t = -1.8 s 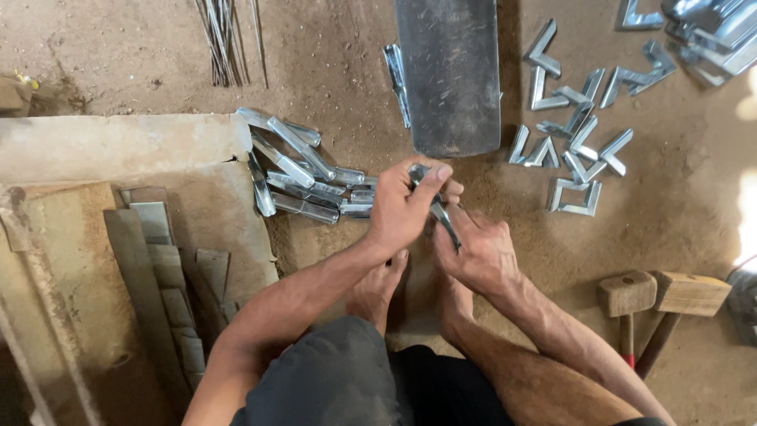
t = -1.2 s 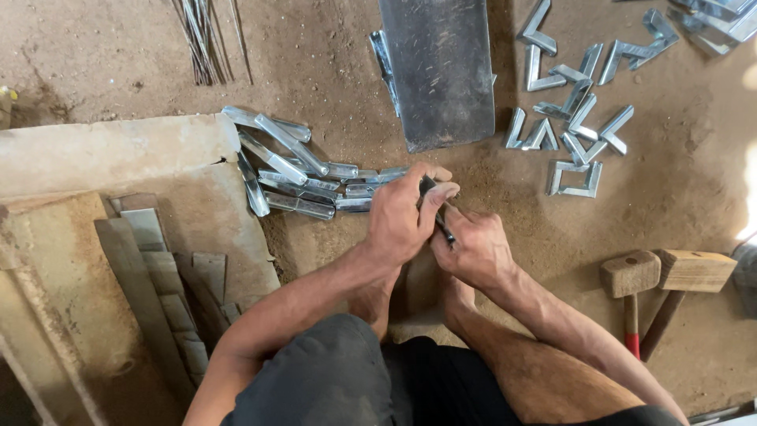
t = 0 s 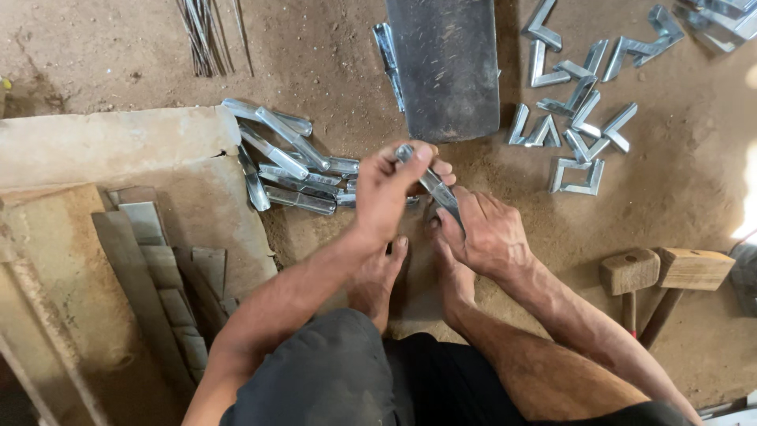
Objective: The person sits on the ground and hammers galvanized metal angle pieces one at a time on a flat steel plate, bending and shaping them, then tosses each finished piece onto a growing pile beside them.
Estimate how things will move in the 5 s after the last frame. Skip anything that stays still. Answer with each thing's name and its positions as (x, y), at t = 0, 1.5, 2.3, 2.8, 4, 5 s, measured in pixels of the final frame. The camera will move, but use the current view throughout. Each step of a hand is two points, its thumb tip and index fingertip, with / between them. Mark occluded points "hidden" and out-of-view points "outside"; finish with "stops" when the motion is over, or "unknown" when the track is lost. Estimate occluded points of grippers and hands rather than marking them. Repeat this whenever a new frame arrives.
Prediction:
galvanized metal angle piece: (433, 183) (416, 153) (415, 137) (413, 112) (440, 67) (421, 102)
steel hammer with wooden handle: hidden (505, 243) (501, 201) (466, 171) (546, 166) (562, 157)
left hand: (424, 158)/(433, 157) (418, 176)/(396, 122) (419, 151)/(402, 85) (417, 153)/(401, 85) (449, 110)/(444, 38) (442, 164)/(424, 65)
right hand: (443, 213)/(455, 191) (516, 275)/(526, 263) (513, 245)/(532, 209) (495, 218)/(501, 183) (544, 222)/(574, 192) (582, 226)/(602, 176)

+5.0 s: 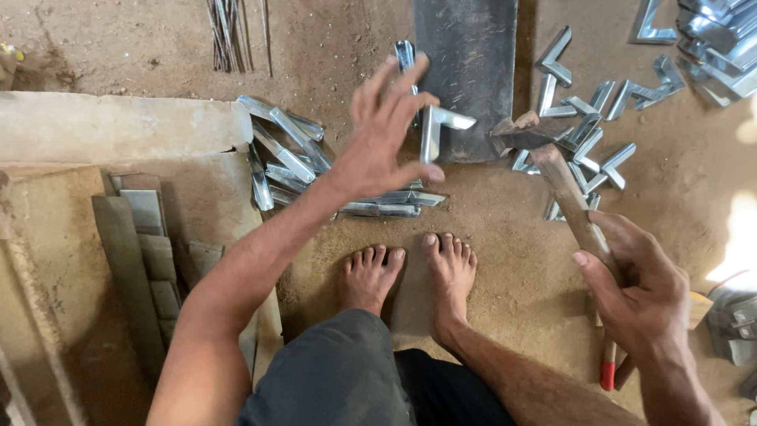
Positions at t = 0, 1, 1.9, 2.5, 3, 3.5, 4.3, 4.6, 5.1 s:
galvanized metal angle piece: (434, 121) (438, 120) (447, 119) (442, 124) (429, 125) (415, 171) (439, 162) (412, 184) (417, 153)
steel hammer with wooden handle: (564, 189) (517, 176) (535, 182) (525, 161) (548, 143) (481, 212) (463, 204) (524, 203) (476, 190)
left hand: (447, 183)/(442, 86) (438, 186)/(462, 44) (448, 177)/(447, 48) (437, 173)/(455, 57) (435, 172)/(444, 92) (434, 177)/(419, 134) (439, 159)/(427, 106) (417, 184)/(421, 154) (440, 170)/(430, 108)
right hand: (578, 257)/(601, 212) (527, 224)/(542, 196) (547, 211)/(563, 194) (528, 205)/(548, 174) (558, 208)/(574, 172) (521, 265)/(530, 238) (504, 247)/(499, 217) (537, 251)/(551, 224) (507, 245)/(506, 215)

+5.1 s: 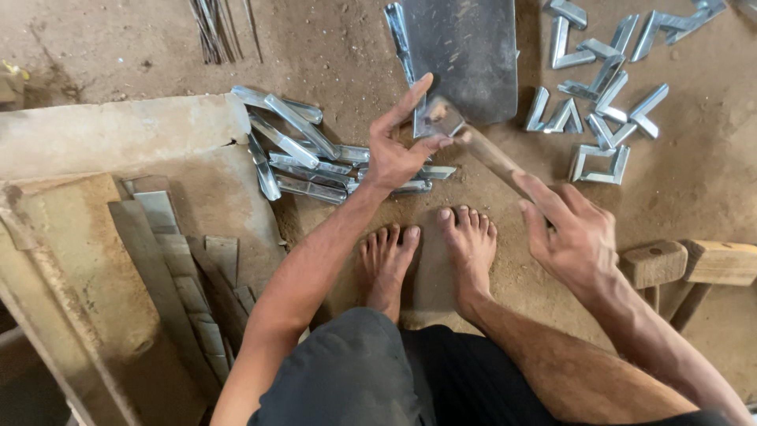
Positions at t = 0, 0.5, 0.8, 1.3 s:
galvanized metal angle piece: (421, 122) (371, 115) (725, 84) outside
steel hammer with wooden handle: (487, 154) (534, 215) (514, 233) (499, 211)
left hand: (447, 138)/(429, 71) (385, 111)/(380, 74) (607, 220)/(622, 137) outside
right hand: (526, 209)/(522, 177) (547, 244)/(557, 221) (506, 260)/(509, 247) (508, 218)/(510, 206)

